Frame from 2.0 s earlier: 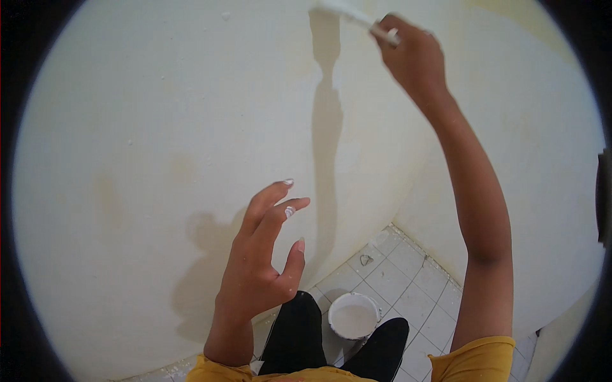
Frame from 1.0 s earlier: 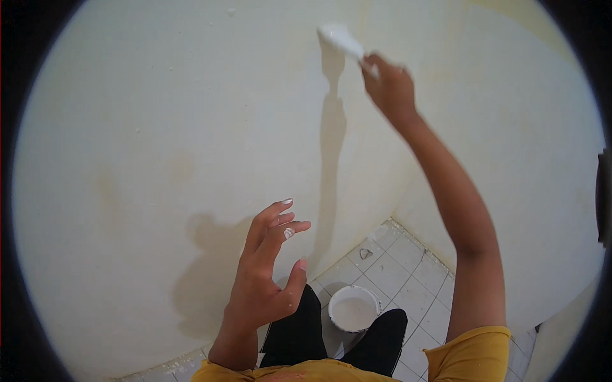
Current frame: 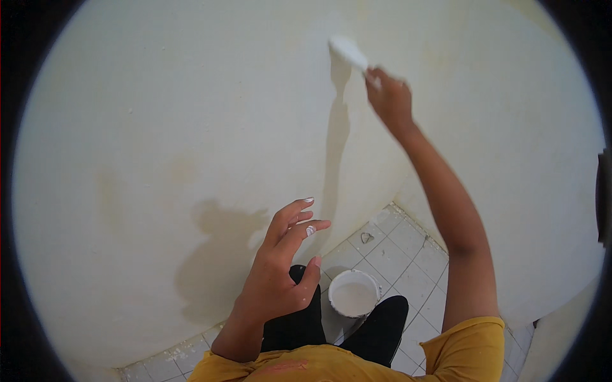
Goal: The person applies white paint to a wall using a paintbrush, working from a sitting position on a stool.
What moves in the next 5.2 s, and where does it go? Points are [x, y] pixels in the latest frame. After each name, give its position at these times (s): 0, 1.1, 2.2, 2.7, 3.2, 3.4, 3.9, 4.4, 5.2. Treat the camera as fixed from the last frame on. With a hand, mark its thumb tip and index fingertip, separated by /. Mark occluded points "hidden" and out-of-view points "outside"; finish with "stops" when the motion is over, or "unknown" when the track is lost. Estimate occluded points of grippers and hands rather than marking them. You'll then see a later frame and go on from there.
white paintbrush: [356, 58] [317, 155] [341, 23] [326, 109] outside [325, 7] [314, 44] [314, 69] [333, 23]
left hand: [313, 262]/[325, 231] [301, 264]/[310, 229] [307, 268]/[312, 240] [303, 269]/[312, 241] [302, 269]/[312, 244] [303, 269]/[310, 244] [302, 270]/[309, 246] stops
right hand: [369, 80]/[371, 74] [327, 172]/[325, 164] [360, 44]/[367, 42] [345, 105]/[352, 95] outside [335, 31]/[350, 26] [322, 73]/[338, 56] [334, 91]/[346, 85] [338, 42]/[344, 42]

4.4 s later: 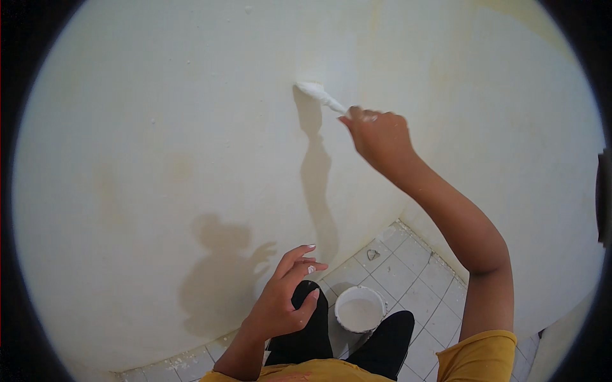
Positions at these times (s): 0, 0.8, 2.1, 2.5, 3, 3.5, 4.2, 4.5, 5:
white paintbrush: [327, 99] [346, 54] [355, 57] [353, 115] [342, 51] [324, 125] [316, 159] [307, 167] [292, 44]
right hand: [346, 122]/[358, 115] [351, 75]/[357, 73] [369, 86]/[378, 74] [374, 126]/[377, 115] [362, 77]/[375, 71] [348, 127]/[360, 120] [334, 179]/[336, 164] [328, 176]/[331, 166] [317, 64]/[331, 53]

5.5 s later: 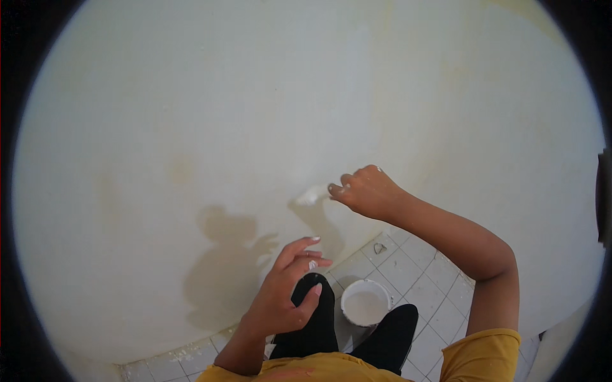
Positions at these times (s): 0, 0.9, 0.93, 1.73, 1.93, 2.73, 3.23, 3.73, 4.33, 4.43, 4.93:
white paintbrush: [318, 193] [357, 115] [357, 126] [372, 41] [360, 103] [372, 57] [358, 171] [381, 36] [365, 173] [375, 201] [363, 296]
left hand: [315, 288]/[325, 265] [315, 290]/[323, 271] [314, 289]/[322, 271] [326, 282]/[334, 267] [324, 276]/[334, 258] [333, 279]/[342, 261] [345, 280]/[357, 261] [347, 266]/[360, 243] [367, 316]/[381, 298] [360, 326]/[372, 310] [346, 337]/[358, 327]
right hand: [338, 194]/[337, 181] [372, 132]/[378, 121] [371, 146]/[376, 134] [390, 61]/[392, 50] [375, 129]/[374, 113] [385, 80]/[385, 68] [372, 176]/[370, 168] [397, 54]/[395, 45] [381, 182]/[381, 174] [382, 211]/[383, 208] [369, 297]/[365, 302]

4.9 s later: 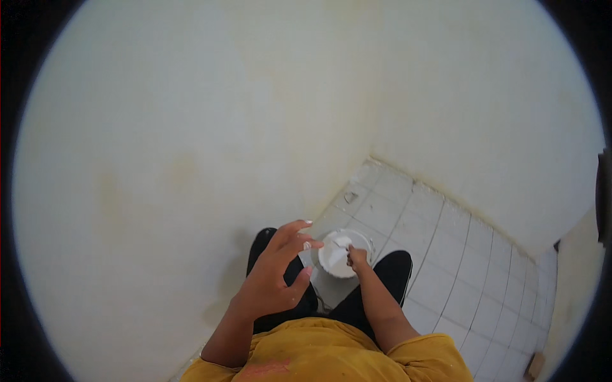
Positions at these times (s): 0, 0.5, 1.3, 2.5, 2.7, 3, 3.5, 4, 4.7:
white paintbrush: [341, 244] [342, 246] [339, 260] [322, 257] [326, 255] [332, 255] [347, 254] [328, 141] [289, 73]
left hand: [306, 269]/[314, 249] [338, 250]/[349, 233] [334, 225]/[337, 218] [337, 255]/[337, 249] [336, 252]/[335, 246] [336, 241]/[333, 232] [329, 204]/[335, 191] [290, 212]/[297, 199] [252, 193]/[254, 172]
right hand: [348, 244]/[345, 250] [344, 246]/[340, 253] [338, 262]/[338, 263] [323, 262]/[323, 267] [330, 258]/[329, 261] [335, 260]/[332, 261] [343, 266]/[340, 266] [337, 158]/[335, 150] [303, 83]/[300, 80]

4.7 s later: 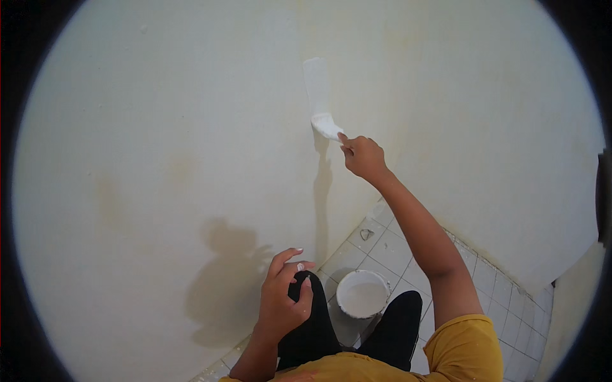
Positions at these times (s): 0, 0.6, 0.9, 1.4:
white paintbrush: [331, 130] [345, 22] [328, 105] [334, 87]
left hand: [306, 282]/[311, 266] [310, 280]/[317, 265] [312, 279]/[315, 262] [321, 278]/[326, 262]
right hand: [347, 144]/[342, 139] [354, 46]/[354, 39] [341, 123]/[341, 117] [352, 88]/[352, 82]

